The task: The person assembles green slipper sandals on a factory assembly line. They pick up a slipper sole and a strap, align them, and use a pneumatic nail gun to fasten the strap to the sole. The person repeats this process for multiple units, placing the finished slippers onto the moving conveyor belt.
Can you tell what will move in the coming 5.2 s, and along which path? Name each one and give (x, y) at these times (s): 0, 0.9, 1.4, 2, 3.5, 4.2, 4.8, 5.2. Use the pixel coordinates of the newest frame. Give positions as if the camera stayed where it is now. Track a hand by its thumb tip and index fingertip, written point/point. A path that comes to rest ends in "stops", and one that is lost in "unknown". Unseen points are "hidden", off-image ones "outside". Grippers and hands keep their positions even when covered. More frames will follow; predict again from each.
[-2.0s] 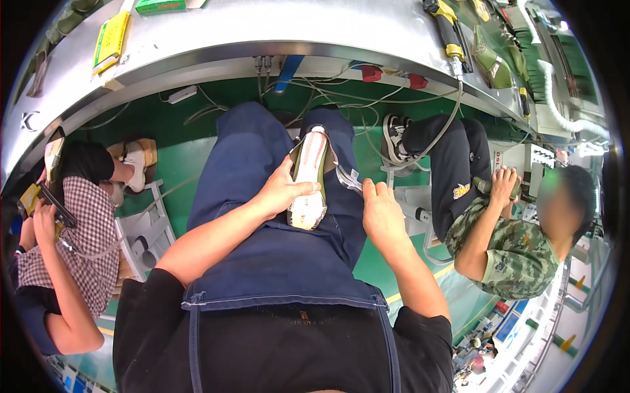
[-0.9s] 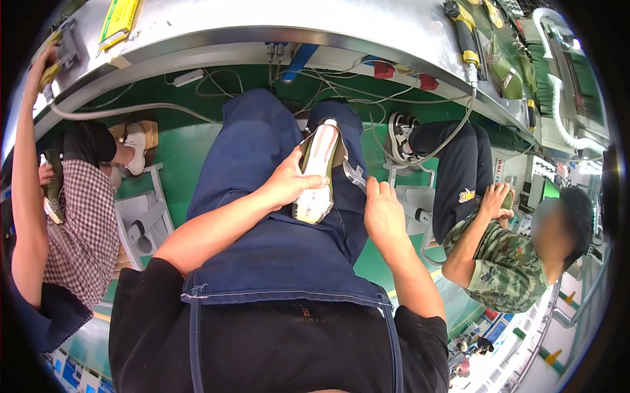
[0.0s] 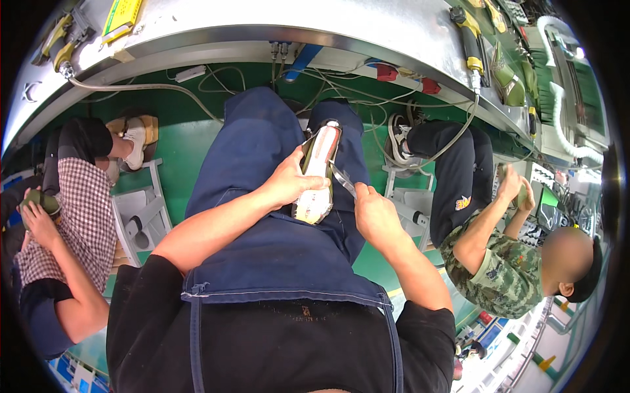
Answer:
yellow-handled lasting pliers: (350, 188) (348, 183) (343, 162) (348, 167) (350, 167) (344, 170) (341, 180) (486, 36)
left hand: (327, 184)/(316, 147) (330, 157)/(307, 166) (328, 162)/(313, 163) (324, 176)/(313, 139) (332, 113)/(348, 123) (329, 119)/(341, 123) (317, 151)/(320, 160) (315, 155)/(315, 154)
right hand: (364, 205)/(361, 194) (364, 197)/(368, 184) (347, 177)/(346, 139) (346, 184)/(348, 162) (361, 182)/(353, 165) (369, 182)/(359, 168) (362, 187)/(362, 176) (479, 45)/(491, 42)

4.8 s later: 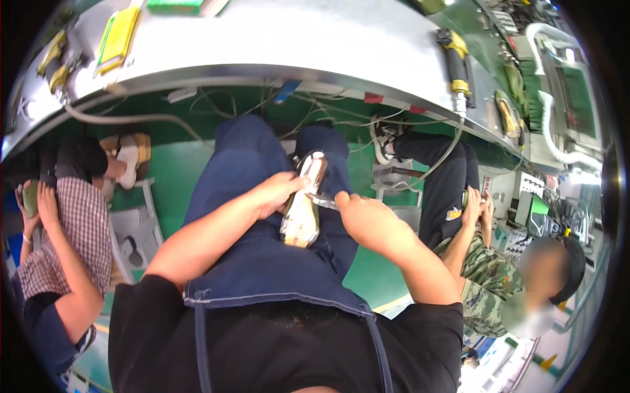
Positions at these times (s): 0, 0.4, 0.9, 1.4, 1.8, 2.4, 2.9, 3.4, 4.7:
green sandal on shoe last: (304, 199) (301, 200) (302, 201) (304, 202) (304, 203) (305, 205) (305, 205) (303, 203) (297, 223)
yellow-handled lasting pliers: (331, 204) (468, 60) hidden hidden hidden hidden hidden (378, 38) (391, 47)
yellow and black pneumatic nail gun: (456, 62) (456, 62) (457, 89) (352, 207) (356, 198) (350, 191) (422, 55) (433, 50) (433, 50)
left hand: (308, 178)/(311, 185) (306, 181)/(306, 180) (307, 183)/(305, 174) (312, 183)/(303, 175) (311, 187)/(308, 176) (313, 206)/(308, 179) (321, 200)/(318, 190) (315, 217)/(312, 178) (303, 253)/(297, 186)
right hand: (350, 211)/(349, 201) (460, 70)/(472, 64) (449, 104)/(455, 91) (360, 236)/(357, 219) (364, 230)/(362, 212) (369, 217)/(366, 195) (419, 61)/(438, 49) (379, 58)/(386, 38) (297, 234)/(292, 208)

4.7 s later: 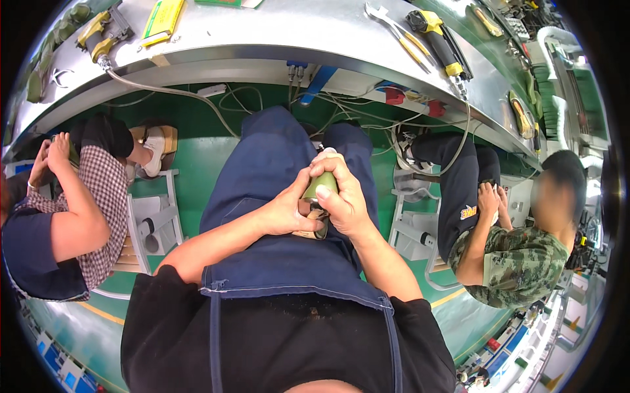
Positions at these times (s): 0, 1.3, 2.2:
green sandal on shoe last: (318, 196) (316, 181) (317, 3)
left hand: (322, 226)/(320, 163) (323, 212)/(318, 157) outside
right hand: (317, 193)/(314, 171) (362, 177)/(339, 128) outside

